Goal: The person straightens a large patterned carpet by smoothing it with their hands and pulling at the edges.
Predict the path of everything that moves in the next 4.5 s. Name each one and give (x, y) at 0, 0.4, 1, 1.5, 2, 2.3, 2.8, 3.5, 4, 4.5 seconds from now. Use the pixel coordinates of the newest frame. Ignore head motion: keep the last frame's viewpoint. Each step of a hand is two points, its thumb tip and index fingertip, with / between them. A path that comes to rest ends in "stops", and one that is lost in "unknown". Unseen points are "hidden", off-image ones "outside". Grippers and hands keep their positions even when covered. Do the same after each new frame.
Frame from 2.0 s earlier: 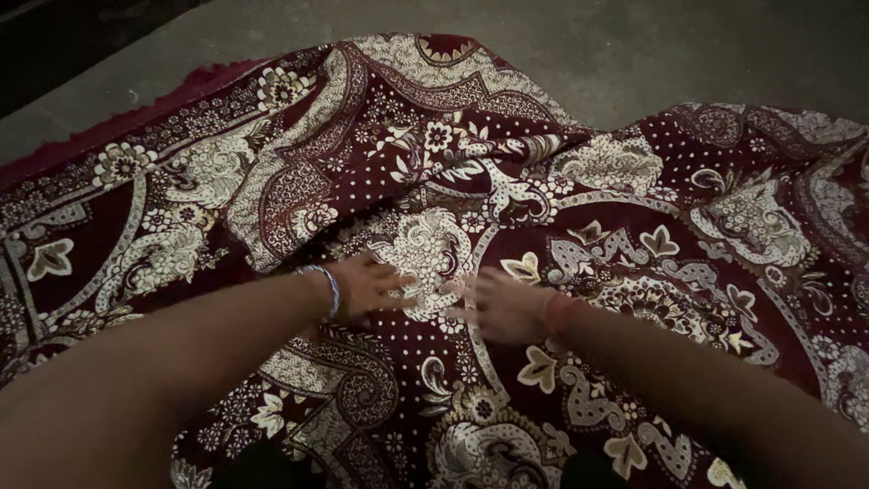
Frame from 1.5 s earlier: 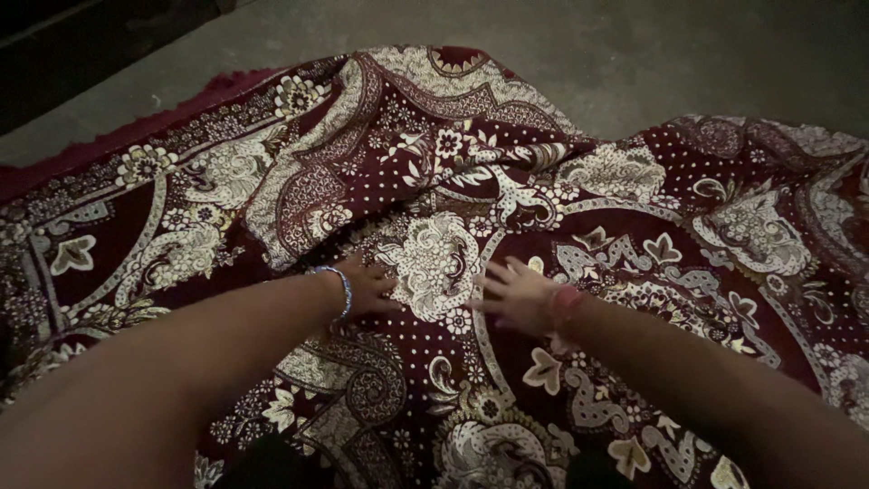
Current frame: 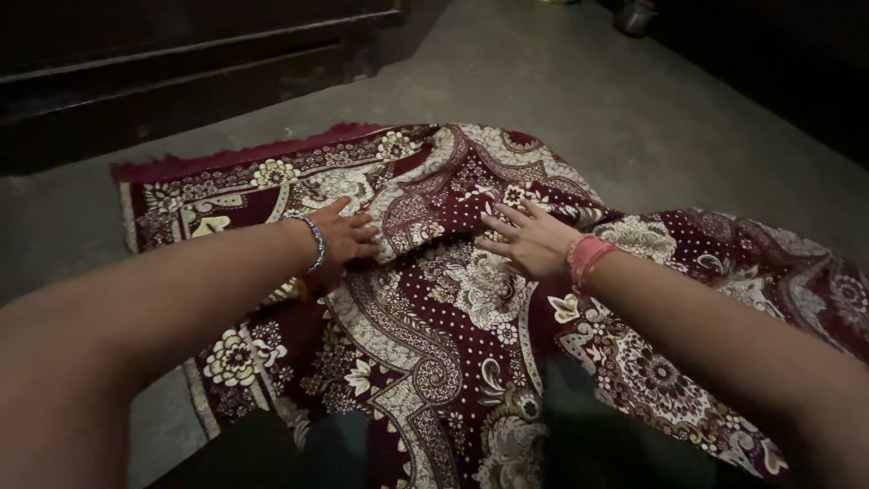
maroon patterned carpet: (468, 299) (454, 282) (438, 261) (398, 239) (394, 232) (393, 228) (392, 223) (398, 239) (389, 214) (381, 195)
left hand: (339, 284)/(381, 248) (322, 273)/(359, 244) (274, 259)/(307, 220) (278, 253)/(266, 216) (251, 254)/(237, 218) (244, 273)/(233, 230) (218, 277)/(173, 238) (179, 275)/(158, 289) (104, 218)/(92, 225) (1, 135)/outside
right hand: (499, 268)/(476, 239) (436, 253)/(411, 228) (379, 230)/(357, 205) (371, 200)/(364, 177) (360, 201)/(366, 187) (369, 197)/(376, 184) (446, 170)/(435, 145) (477, 174)/(484, 166) (490, 94)/(500, 90) (500, 38)/(503, 38)

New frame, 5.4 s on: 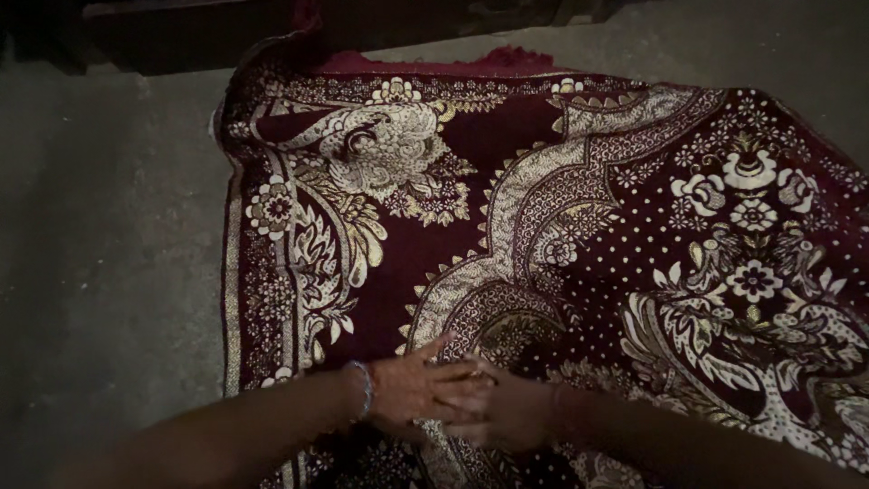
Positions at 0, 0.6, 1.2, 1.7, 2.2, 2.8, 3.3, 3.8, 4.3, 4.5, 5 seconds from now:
maroon patterned carpet: (536, 278) (522, 263) (515, 258) (515, 274) (539, 310) (489, 290) (466, 269) (452, 262) (445, 287) (453, 283) (495, 301)
left hand: (429, 448)/(485, 417) (425, 274)/(423, 230) (257, 219)/(236, 227) (231, 347)/(214, 341) (274, 300)/(262, 293) (240, 204)/(216, 176) (257, 206)/(232, 197) (248, 216)/(236, 221) (264, 229)/(207, 212) (314, 245)/(271, 213) (338, 296)/(304, 258)
right hand: (471, 449)/(435, 425) (478, 291)/(459, 255) (484, 220)/(494, 214) (465, 283)/(474, 290) (478, 326)/(493, 346) (557, 193)/(571, 153) (573, 178)/(587, 124) (555, 116)/(569, 114) (447, 173)/(460, 137) (440, 181)/(457, 140) (425, 297)/(430, 249)

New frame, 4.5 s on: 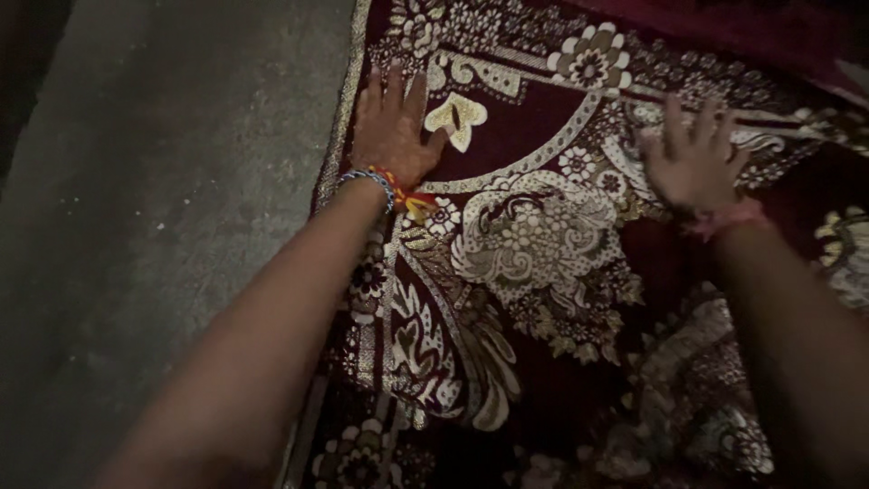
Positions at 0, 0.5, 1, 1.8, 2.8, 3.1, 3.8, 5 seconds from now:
maroon patterned carpet: (584, 258) (653, 316) (701, 349) (642, 276) (745, 324) (745, 324) (808, 473) outside
left hand: (443, 134)/(413, 68) (450, 207)/(426, 142) (498, 311)/(483, 226) (446, 167)/(412, 111) (472, 210)/(487, 155) (474, 212)/(484, 155) (461, 190)/(464, 142) (607, 470)/(658, 408)
right hand: (640, 127)/(675, 91) (560, 257)/(578, 205) (518, 353)/(544, 297) (597, 225)/(638, 179) (610, 234)/(621, 195) (561, 308)/(587, 249) (618, 443)/(626, 411) outside

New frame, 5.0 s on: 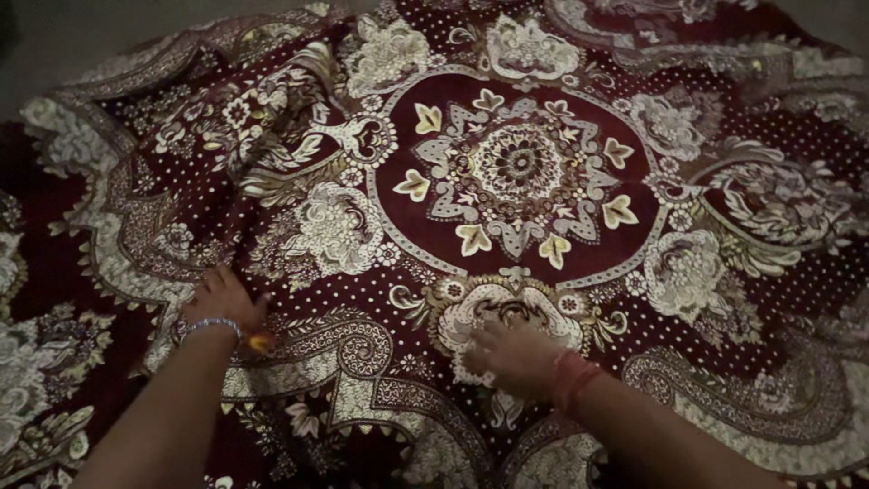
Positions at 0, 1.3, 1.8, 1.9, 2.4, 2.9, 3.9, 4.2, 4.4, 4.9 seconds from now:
maroon patterned carpet: (462, 238) (532, 254) (504, 264) (496, 259) (499, 262) (501, 263) (412, 266) (399, 266) (399, 264) (410, 247)
left hand: (268, 298)/(219, 265) (366, 311)/(357, 262) (312, 415)/(324, 331) (316, 407)/(329, 329) (319, 401)/(314, 335) (327, 413)/(303, 372) (319, 402)/(309, 388) (323, 407)/(320, 401) (332, 411)/(322, 407) (365, 428)/(342, 416)
right hand: (489, 377)/(464, 354) (486, 342)/(456, 302) (477, 372)/(453, 303) (482, 365)/(451, 301) (483, 354)/(469, 326) (489, 331)/(469, 314) (489, 342)/(480, 331) (469, 349)/(449, 339) (466, 341)/(455, 340) (487, 338)/(489, 339)

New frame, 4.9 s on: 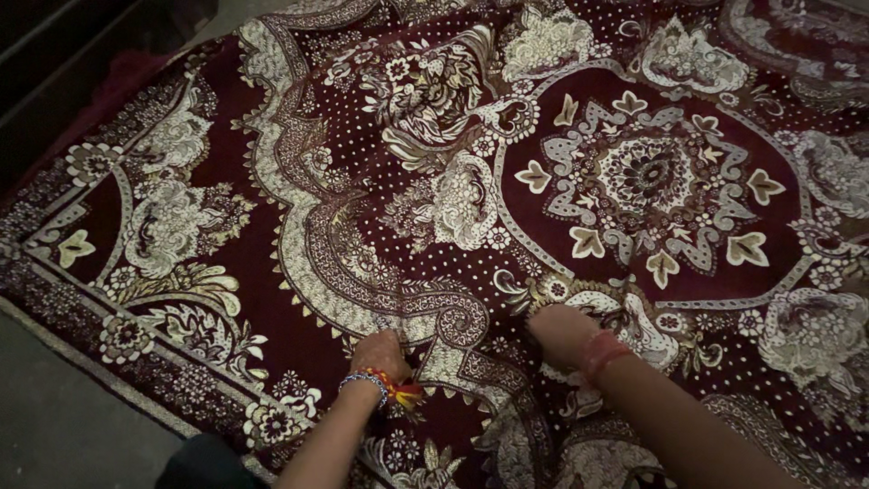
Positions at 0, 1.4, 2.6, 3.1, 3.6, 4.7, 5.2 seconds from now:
maroon patterned carpet: (502, 231) (436, 224) (463, 218) (468, 223) (453, 220) (419, 245) (409, 249)
left hand: (409, 377)/(392, 359) (167, 362)/(99, 403) (161, 397)/(145, 398) (140, 371)/(129, 388) (318, 276)/(298, 244) (346, 260)/(332, 254) (355, 257)/(345, 229)
right hand: (549, 341)/(551, 343) (507, 349)/(500, 324) (441, 448)/(455, 440) (428, 450)/(449, 439) (361, 339)/(356, 293) (488, 262)/(509, 228) (480, 285)/(492, 247)

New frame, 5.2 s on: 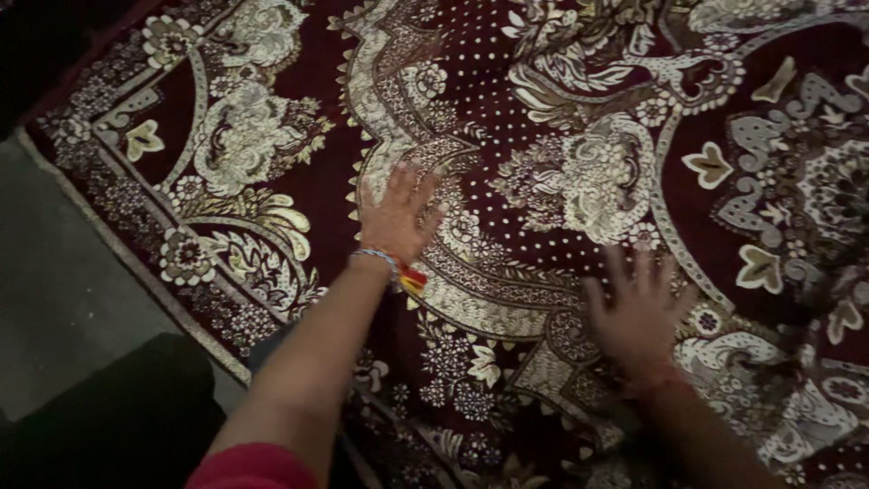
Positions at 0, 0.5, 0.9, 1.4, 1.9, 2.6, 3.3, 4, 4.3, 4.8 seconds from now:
maroon patterned carpet: (509, 217) (505, 217) (520, 208) (496, 151) (406, 135) (385, 124) (379, 135) (447, 153) (472, 162) (502, 178)
left hand: (442, 213)/(435, 175) (280, 200)/(237, 194) (398, 150)/(366, 99) (389, 113)/(390, 80) (392, 90)/(375, 49) (280, 48)/(254, 30) (170, 86)/(140, 75) (421, 158)/(428, 116) (415, 174)/(423, 130) (408, 191)/(412, 143)
right hand: (589, 282)/(616, 238) (643, 281)/(677, 248) (526, 256)/(554, 211) (400, 184)/(425, 145) (422, 131)/(446, 98) (490, 72)/(529, 50) (431, 97)/(457, 67) (406, 213)/(430, 179) (478, 211)/(507, 180) (543, 217)/(579, 189)

